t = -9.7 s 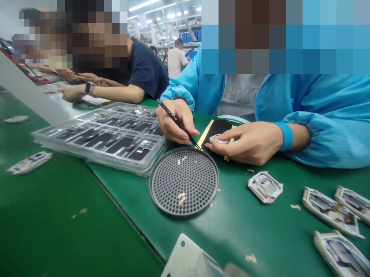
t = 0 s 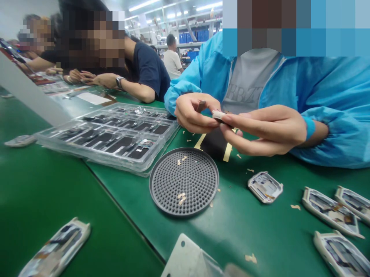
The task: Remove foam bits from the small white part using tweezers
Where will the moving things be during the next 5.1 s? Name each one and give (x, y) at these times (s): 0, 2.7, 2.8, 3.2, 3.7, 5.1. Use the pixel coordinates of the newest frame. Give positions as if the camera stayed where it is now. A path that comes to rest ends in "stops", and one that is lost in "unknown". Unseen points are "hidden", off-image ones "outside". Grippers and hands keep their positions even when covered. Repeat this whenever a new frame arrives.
black tweezers: hidden hidden hidden (184, 122) (181, 123) (191, 85)

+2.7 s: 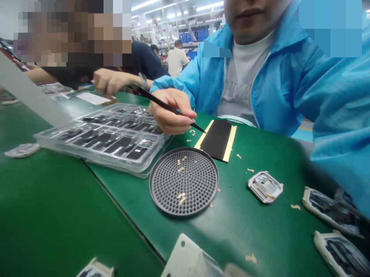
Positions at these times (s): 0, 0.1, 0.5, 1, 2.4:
black tweezers: hidden hidden (180, 120) (178, 121) (187, 83)

